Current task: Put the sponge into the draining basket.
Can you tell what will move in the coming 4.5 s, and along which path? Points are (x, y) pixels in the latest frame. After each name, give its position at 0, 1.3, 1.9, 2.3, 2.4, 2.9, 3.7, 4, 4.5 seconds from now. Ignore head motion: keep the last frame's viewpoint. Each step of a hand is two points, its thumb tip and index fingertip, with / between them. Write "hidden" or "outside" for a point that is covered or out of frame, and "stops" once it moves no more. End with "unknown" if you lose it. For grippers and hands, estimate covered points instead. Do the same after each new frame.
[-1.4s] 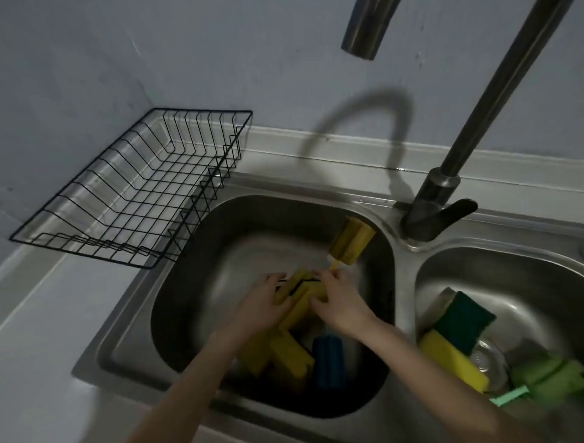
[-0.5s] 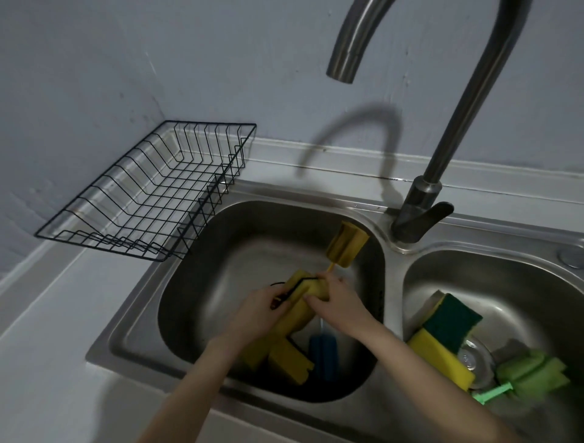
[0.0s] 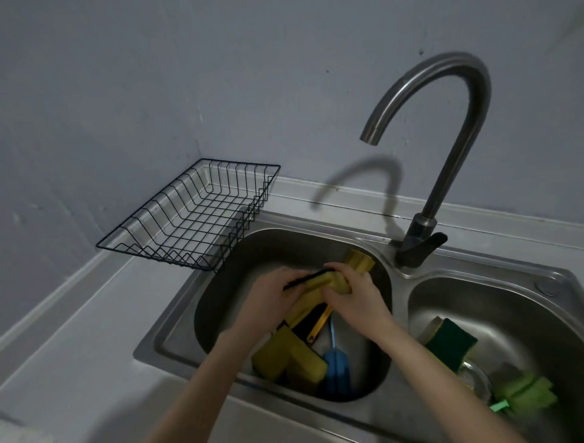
yellow and green sponge: (316, 285) (203, 190) (213, 186) stops
yellow and green sponge: (308, 365) (308, 365) (308, 365) (308, 365) (308, 365) (308, 365) (308, 365) (308, 365) (305, 349)
left hand: (305, 282)/(313, 267) (187, 189)/(193, 177) (206, 196)/(209, 181) (208, 200)/(211, 186) (209, 199)/(212, 187) (207, 180)/(214, 170) (290, 300)/(297, 291) (293, 342)/(291, 347) (297, 323)/(298, 329)
right hand: (322, 286)/(321, 259) (208, 192)/(208, 179) (220, 192)/(224, 184) (220, 201)/(224, 189) (217, 200)/(224, 184) (230, 181)/(239, 159) (299, 302)/(302, 283) (305, 330)/(311, 337) (308, 311)/(311, 326)

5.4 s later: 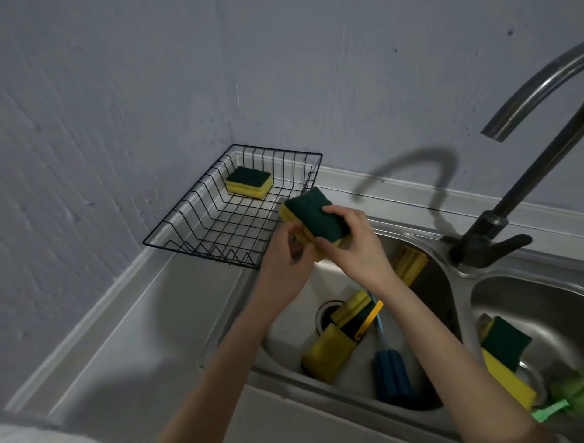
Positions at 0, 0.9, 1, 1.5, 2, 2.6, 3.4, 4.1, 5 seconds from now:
yellow and green sponge: (315, 219) (235, 195) (237, 197) stops
yellow and green sponge: (356, 313) (356, 313) (356, 313) (356, 313) (356, 313) (356, 313) (344, 314) (370, 250) (335, 172)
yellow and green sponge: (328, 353) (328, 353) (328, 353) (328, 353) (328, 353) (328, 353) (330, 359) (335, 284) (294, 214)
left hand: (312, 240)/(307, 216) (238, 202)/(243, 202) (239, 204)/(244, 204) (236, 198)/(237, 184) (287, 208)/(290, 187) (350, 304)/(342, 285) (335, 352)/(319, 338) (346, 280)/(319, 266) (289, 196)/(279, 173)
right hand: (317, 238)/(321, 206) (239, 200)/(238, 184) (241, 201)/(238, 186) (250, 198)/(247, 174) (300, 212)/(297, 183) (359, 289)/(353, 258) (360, 312)/(347, 291) (383, 242)/(388, 236) (317, 184)/(348, 169)

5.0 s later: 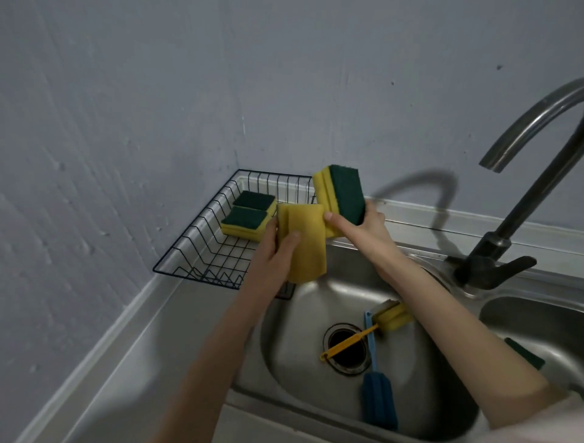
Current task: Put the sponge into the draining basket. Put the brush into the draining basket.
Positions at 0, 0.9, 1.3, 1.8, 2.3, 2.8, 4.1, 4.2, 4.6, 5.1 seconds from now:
yellow and green sponge: (340, 198) (240, 240) (243, 242) (245, 230) (238, 237) stops
yellow and green sponge: (303, 241) (195, 230) (205, 232) (218, 238) (239, 264) (233, 266) (223, 263) stops
yellow and green sponge: (525, 353) (525, 353) (525, 353) (525, 353) (525, 353) (525, 353) (525, 353) (525, 353) (504, 360) (503, 353)
yellow and green sponge: (522, 406) (522, 406) (522, 406) (522, 406) (522, 406) (522, 406) (522, 406) (522, 406) (536, 413) (513, 417)
left hand: (298, 225)/(287, 202) (203, 233)/(188, 197) (212, 239)/(199, 205) (218, 248)/(220, 219) (229, 270)/(244, 240) (229, 256)/(240, 242) (511, 379)/(500, 343) (530, 388)/(513, 352) (544, 398)/(514, 361) (518, 407)/(484, 366)
right hand: (324, 211)/(353, 195) (237, 250)/(247, 221) (234, 250)/(238, 220) (240, 237)/(246, 217) (241, 252)/(245, 254) (235, 254)/(248, 251) (501, 359)/(491, 320) (517, 367)/(505, 329) (526, 368)/(517, 340) (498, 357)/(516, 339)

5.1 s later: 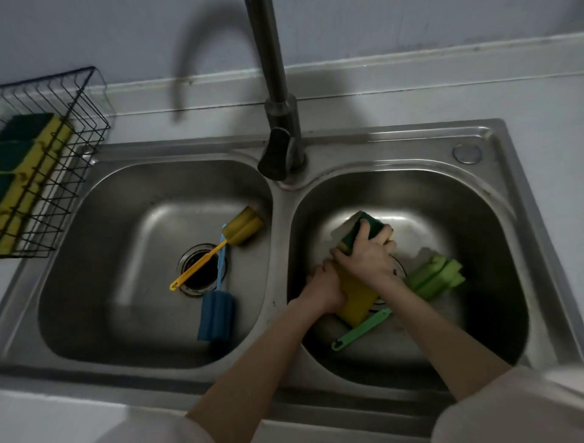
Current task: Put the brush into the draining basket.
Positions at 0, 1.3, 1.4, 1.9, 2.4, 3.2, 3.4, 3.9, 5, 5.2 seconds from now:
yellow and green sponge: (362, 233) (266, 208) (252, 209) (92, 205) outside outside (11, 116) outside (8, 113) (8, 113)
yellow and green sponge: (354, 297) (237, 261) (201, 262) outside outside outside outside outside outside outside
left hand: (343, 293)/(329, 256) (232, 276)/(214, 223) (194, 279)/(170, 225) (28, 272)/outside outside outside outside outside outside outside
right hand: (332, 247)/(363, 220) (253, 214)/(274, 181) (235, 219)/(256, 185) (69, 224)/(93, 181) outside outside outside outside outside/(2, 144) outside/(16, 146)

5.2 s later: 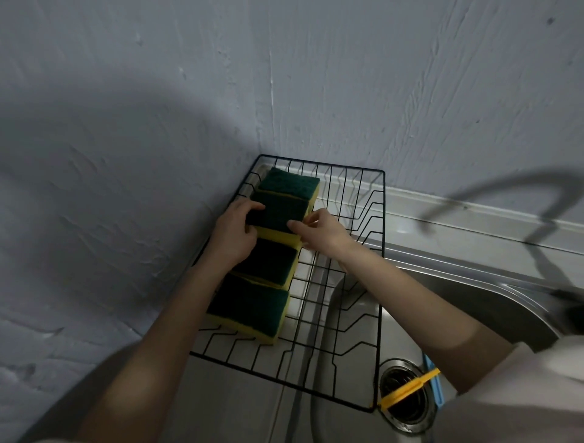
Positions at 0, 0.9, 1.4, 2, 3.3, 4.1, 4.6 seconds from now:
blue sponge brush: (434, 382) (434, 382) (434, 382) (428, 435) (451, 343) (401, 188) (384, 195)
left hand: (251, 222)/(262, 199) (483, 365)/(475, 323) outside outside (499, 412)/(500, 364) (357, 208)/(371, 180) (352, 211)/(355, 187)
right hand: (287, 219)/(303, 222) (482, 331)/(464, 311) (505, 415)/(489, 403) (458, 433)/(450, 422) (529, 310)/(530, 327) (468, 152)/(458, 153) (426, 182)/(418, 179)

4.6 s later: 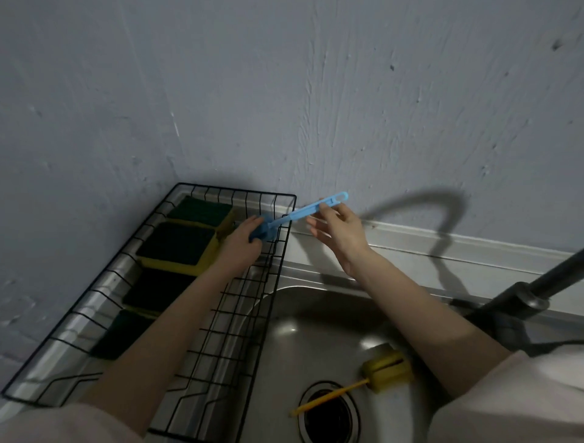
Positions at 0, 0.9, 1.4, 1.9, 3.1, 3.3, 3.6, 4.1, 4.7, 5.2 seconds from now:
yellow sponge brush: (361, 383) (361, 383) (363, 381) (364, 386) (362, 283) (343, 264) (288, 230) (284, 247) (286, 253) (307, 303)
left hand: (257, 237)/(263, 212) (363, 321)/(360, 312) (333, 396)/(328, 390) (324, 411)/(325, 402) (358, 357)/(357, 299) (316, 321)/(319, 263) (250, 269)/(255, 223) (244, 261)/(257, 236) (260, 265)/(262, 237) (380, 383)/(379, 344)
right hand: (320, 206)/(315, 203) (383, 325)/(379, 301) (380, 379)/(368, 347) (381, 374)/(371, 354) (342, 324)/(343, 291) (342, 262)/(343, 234) (341, 169)/(341, 167) (322, 218)/(319, 220) (342, 265)/(345, 243) (446, 389)/(429, 340)

